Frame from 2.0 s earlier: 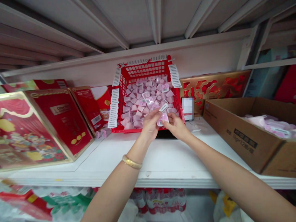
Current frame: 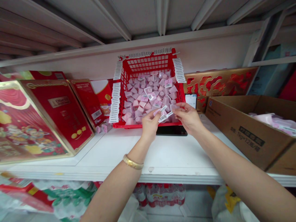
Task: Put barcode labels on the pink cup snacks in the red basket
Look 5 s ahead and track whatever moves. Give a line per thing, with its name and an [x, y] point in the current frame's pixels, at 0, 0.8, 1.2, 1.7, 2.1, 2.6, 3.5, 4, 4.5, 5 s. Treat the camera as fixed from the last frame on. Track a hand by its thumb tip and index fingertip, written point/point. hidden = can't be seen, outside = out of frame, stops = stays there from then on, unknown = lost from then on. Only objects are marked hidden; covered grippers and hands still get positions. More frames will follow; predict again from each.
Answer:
pink cup snack: [163, 116] [167, 116] [167, 116] [167, 116] [173, 109] [286, 112] hidden hidden hidden hidden
pink cup snack: hidden hidden hidden hidden hidden hidden hidden [156, 113] [164, 116] [164, 115]
white barcode label: [160, 110] [168, 112] [169, 113] [169, 112] [176, 106] hidden hidden hidden hidden hidden
white barcode label: [170, 114] hidden hidden hidden hidden hidden [176, 113] [176, 114] [178, 110] [176, 111]
left hand: [163, 111]/[162, 110] [168, 118]/[166, 112] [169, 118]/[168, 112] [169, 116]/[165, 111] [177, 111]/[167, 110] [262, 114]/[261, 103] [150, 118]/[146, 117] [157, 118]/[156, 110] [168, 121]/[166, 109] [169, 115]/[166, 109]
right hand: [172, 109]/[177, 106] [169, 114]/[172, 113] [170, 115]/[171, 113] [169, 115]/[171, 112] [177, 109]/[179, 106] [283, 103]/outside [179, 115]/[177, 107] [178, 115]/[178, 108] [181, 112]/[184, 106] [180, 111]/[181, 108]

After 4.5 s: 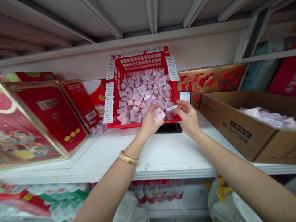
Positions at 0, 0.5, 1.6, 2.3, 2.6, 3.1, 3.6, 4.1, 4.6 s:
pink cup snack: [158, 115] [158, 113] [165, 118] [165, 119] [165, 119] [165, 118] [165, 117] [192, 107] hidden
white barcode label: [172, 108] [169, 109] [167, 115] [168, 114] [168, 114] [169, 114] [169, 113] [198, 110] hidden
left hand: [163, 119]/[160, 108] [163, 113]/[160, 107] [169, 115]/[168, 113] [168, 115]/[168, 114] [168, 115]/[168, 114] [168, 116]/[168, 114] [168, 115]/[167, 110] [193, 110]/[192, 103] [235, 114]/[237, 94]
right hand: [175, 109]/[177, 104] [173, 109]/[174, 106] [166, 114]/[168, 113] [169, 115]/[168, 115] [170, 116]/[168, 116] [168, 116]/[169, 115] [168, 115]/[170, 114] [199, 111]/[197, 111] [255, 100]/[261, 86]

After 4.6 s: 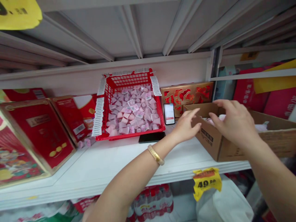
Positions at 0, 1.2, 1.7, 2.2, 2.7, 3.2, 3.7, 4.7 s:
pink cup snack: hidden [139, 123] [140, 122] [141, 123] [143, 124] [143, 125] stops
left hand: [200, 124]/[200, 108] [143, 121]/[142, 119] [141, 120]/[142, 119] [142, 121]/[143, 118] [142, 123]/[145, 120] [144, 121]/[147, 120] [145, 124]/[148, 121] [146, 125]/[149, 123]
right hand: [210, 113]/[213, 103] [141, 122]/[142, 121] unknown

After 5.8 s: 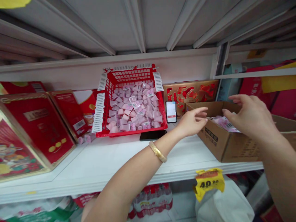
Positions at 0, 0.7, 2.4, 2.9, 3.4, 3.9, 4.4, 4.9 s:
pink cup snack: hidden hidden [139, 119] [140, 119] [142, 120] [143, 123] stops
left hand: [206, 121]/[209, 109] [129, 123]/[125, 119] [140, 118]/[141, 115] [141, 119]/[142, 115] [142, 121]/[144, 116] [145, 121]/[145, 117] [146, 122]/[147, 118] [146, 122]/[148, 119]
right hand: [223, 111]/[227, 100] [150, 125]/[147, 124] [162, 88]/[164, 89] [161, 88]/[162, 90] [147, 117]/[151, 118] [145, 119]/[149, 120] [144, 122]/[149, 120] [145, 122]/[149, 119]

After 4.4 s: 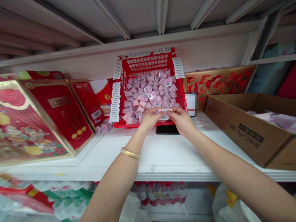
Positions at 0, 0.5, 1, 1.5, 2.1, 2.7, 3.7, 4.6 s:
black smartphone: [170, 130] [170, 130] [170, 130] [170, 130] [170, 130] [170, 130] [172, 129] [224, 144]
pink cup snack: [163, 115] [164, 115] [165, 115] [165, 115] [173, 108] hidden hidden hidden
white barcode label: [165, 110] [166, 110] [166, 110] [167, 111] [177, 104] hidden hidden hidden
left hand: [167, 112]/[167, 109] [167, 113]/[168, 110] [165, 113]/[168, 110] [165, 113]/[168, 111] [174, 107]/[172, 101] [212, 121]/[215, 105] [159, 127]/[161, 120] [154, 126]/[158, 125]
right hand: [165, 112]/[170, 111] [166, 113]/[169, 110] [168, 113]/[169, 111] [166, 112]/[169, 111] [176, 106]/[178, 105] [277, 88]/[281, 76] [180, 135]/[176, 125] [176, 98]/[175, 94]

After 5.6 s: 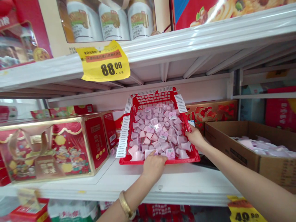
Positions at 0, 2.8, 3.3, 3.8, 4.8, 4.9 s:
red plastic basket of pink cup snacks: [157, 128] [158, 151] [154, 155] [152, 158] [147, 161] [147, 161]
left hand: [163, 162]/[166, 164] [159, 168]/[157, 168] [144, 170]/[140, 173] [141, 155]/[151, 154] [167, 155]/[166, 152] [166, 157]/[166, 154]
right hand: [186, 134]/[181, 126] [179, 141]/[179, 144] [176, 146]/[177, 149] [174, 153]/[174, 155] [176, 130]/[176, 136] [177, 132]/[177, 137]

